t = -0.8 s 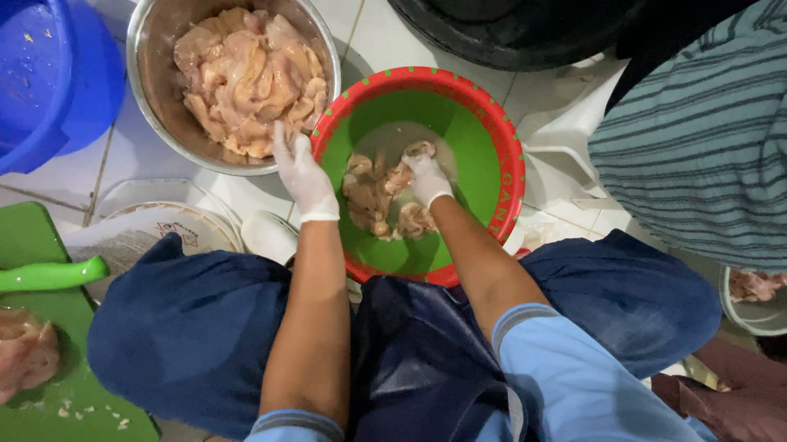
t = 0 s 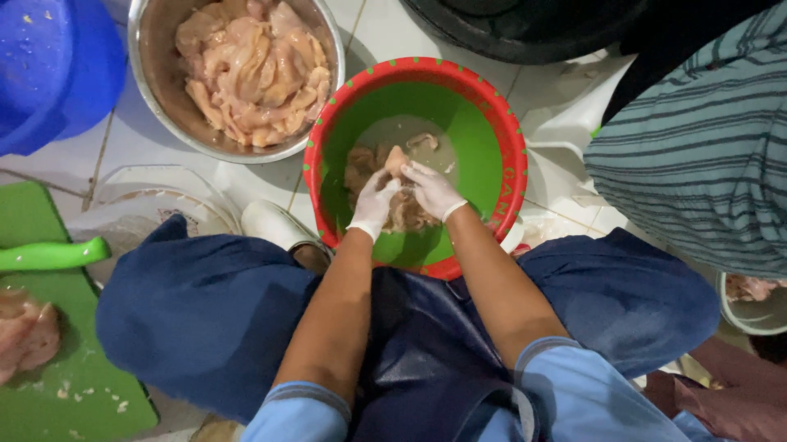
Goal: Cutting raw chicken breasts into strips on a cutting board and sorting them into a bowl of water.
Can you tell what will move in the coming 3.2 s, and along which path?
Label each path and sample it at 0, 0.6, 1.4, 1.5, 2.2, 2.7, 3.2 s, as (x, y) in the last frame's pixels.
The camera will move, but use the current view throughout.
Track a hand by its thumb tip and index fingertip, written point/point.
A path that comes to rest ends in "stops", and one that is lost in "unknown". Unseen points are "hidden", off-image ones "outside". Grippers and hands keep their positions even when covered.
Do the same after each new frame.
raw chicken strip: (395, 163) (297, 130) hidden hidden hidden hidden hidden
clump of raw chicken pieces: hidden (409, 216) (396, 203) (394, 200) (381, 185) (379, 182) (387, 184)
small raw chicken piece: hidden hidden (411, 209) (409, 209) (422, 179) (428, 163) (415, 155)
left hand: (398, 181)/(394, 169) (309, 129)/(280, 121) (386, 182)/(389, 176) (383, 179)/(386, 176) (373, 176)/(370, 169) (374, 174)/(372, 171) (381, 183)/(384, 178)
right hand: (400, 168)/(400, 159) (418, 218)/(414, 209) (401, 188)/(394, 187) (401, 189)/(392, 180) (427, 186)/(418, 159) (423, 173)/(413, 162) (413, 161)/(411, 161)

